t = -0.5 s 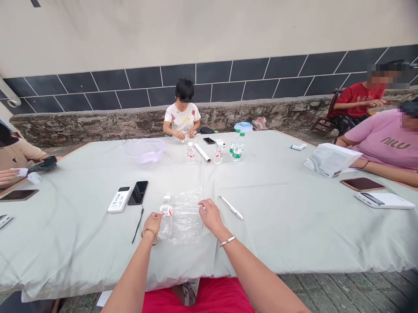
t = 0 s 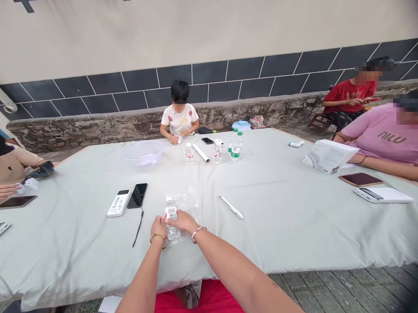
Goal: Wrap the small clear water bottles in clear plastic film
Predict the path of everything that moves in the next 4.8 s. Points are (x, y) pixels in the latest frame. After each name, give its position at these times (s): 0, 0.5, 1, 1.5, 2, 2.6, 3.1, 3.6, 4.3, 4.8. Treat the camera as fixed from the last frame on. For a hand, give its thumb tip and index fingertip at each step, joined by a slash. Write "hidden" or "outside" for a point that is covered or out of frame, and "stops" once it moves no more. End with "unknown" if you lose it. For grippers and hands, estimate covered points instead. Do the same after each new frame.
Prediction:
small clear water bottle with red label: (173, 218) (177, 216) (198, 210) (208, 211) (205, 187) stops
sheet of clear plastic film: (182, 217) (182, 218) (175, 215) (177, 226) (155, 222) (193, 239) (178, 223) (184, 245) (187, 224) (168, 220)

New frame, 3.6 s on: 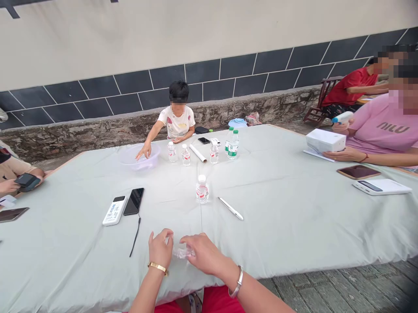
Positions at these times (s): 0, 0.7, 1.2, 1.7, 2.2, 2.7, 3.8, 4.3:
small clear water bottle with red label: (202, 190) (202, 190) (202, 190) (197, 178) (197, 157) stops
sheet of clear plastic film: (182, 250) (185, 229) (166, 227) (172, 236) (169, 224) (169, 195) (143, 160) (143, 160)
left hand: (174, 236)/(173, 235) (188, 242)/(187, 236) (170, 226)/(168, 227) (173, 228)/(172, 229) (168, 210)/(163, 207) (168, 189)/(167, 185) (168, 193)/(167, 188) (171, 203)/(168, 194)
right hand: (189, 255)/(181, 248) (188, 233)/(183, 225) (203, 210)/(208, 200) (195, 188)/(201, 180) (195, 165)/(203, 161) (192, 176)/(191, 175) stops

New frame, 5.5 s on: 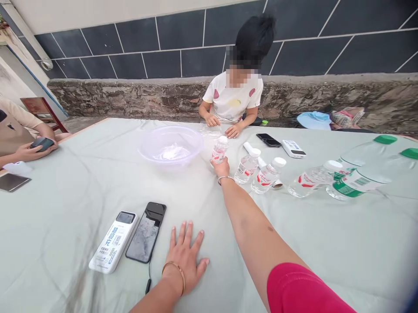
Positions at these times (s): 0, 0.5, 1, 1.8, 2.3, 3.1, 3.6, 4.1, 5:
small clear water bottle with red label: (219, 151) (240, 239) outside outside outside outside outside outside outside
sheet of clear plastic film: (219, 151) (240, 239) outside outside outside outside outside outside outside
left hand: (206, 259)/(202, 231) (205, 256)/(199, 230) (202, 293)/(192, 257) outside outside outside outside outside outside
right hand: (211, 161)/(220, 160) (225, 245)/(231, 231) outside outside outside outside outside outside outside

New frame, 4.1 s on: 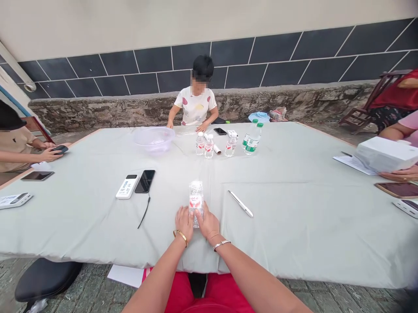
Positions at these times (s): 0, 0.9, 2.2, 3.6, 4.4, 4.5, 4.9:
sheet of clear plastic film: (196, 203) (200, 208) (203, 207) (200, 209) (200, 212) (203, 212) (204, 211)
white pen-shaped cutter: (240, 203) (228, 197) hidden (239, 204) stops
left hand: (190, 211)/(191, 207) (199, 214)/(194, 202) (199, 211)/(195, 198) (196, 215)/(193, 203) (192, 215)/(192, 202) (194, 215)/(193, 203) (196, 215)/(193, 204)
right hand: (196, 209)/(202, 201) (232, 201)/(230, 203) unknown

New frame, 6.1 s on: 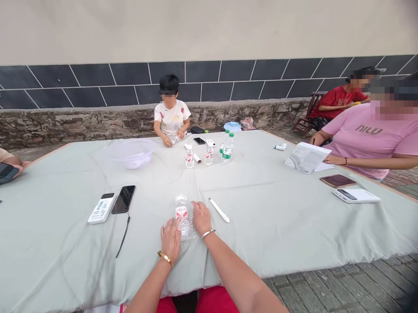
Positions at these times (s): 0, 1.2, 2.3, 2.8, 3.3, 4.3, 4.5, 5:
small clear water bottle with red label: (182, 217) (177, 209) (149, 216) (137, 220) (169, 214) (196, 205) (198, 197) (197, 183)
sheet of clear plastic film: (187, 219) (187, 212) (173, 219) (174, 221) (175, 224) (172, 232) (171, 232) (168, 234)
left hand: (177, 227)/(180, 217) (186, 223)/(178, 204) (153, 214)/(148, 210) (133, 216)/(136, 216) unknown
right hand: (197, 209)/(191, 203) (196, 198)/(192, 190) (187, 211)/(187, 206) (195, 202)/(193, 202) (184, 212)/(183, 207) (195, 209)/(199, 206) (195, 198)/(197, 196) (196, 190)/(201, 179)

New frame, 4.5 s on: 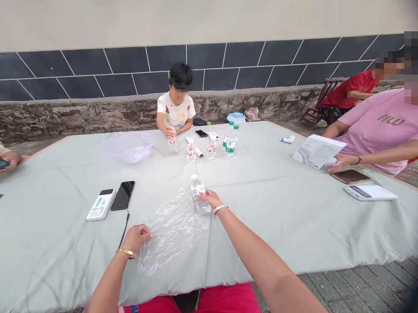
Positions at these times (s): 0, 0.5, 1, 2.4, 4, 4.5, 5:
small clear water bottle with red label: (200, 194) (199, 180) (200, 180) (200, 180) (201, 163) (198, 155) (196, 148)
sheet of clear plastic film: (172, 230) (168, 233) (159, 251) (172, 220) (137, 149) stops
left hand: (152, 234)/(148, 237) (149, 235)/(148, 239) (156, 228)/(149, 234) (172, 212)/(169, 208) (166, 202)/(170, 196) stops
right hand: (197, 196)/(199, 193) (197, 188)/(203, 176) (180, 249)/(180, 245) (185, 223)/(179, 217) (197, 171)/(202, 171) unknown

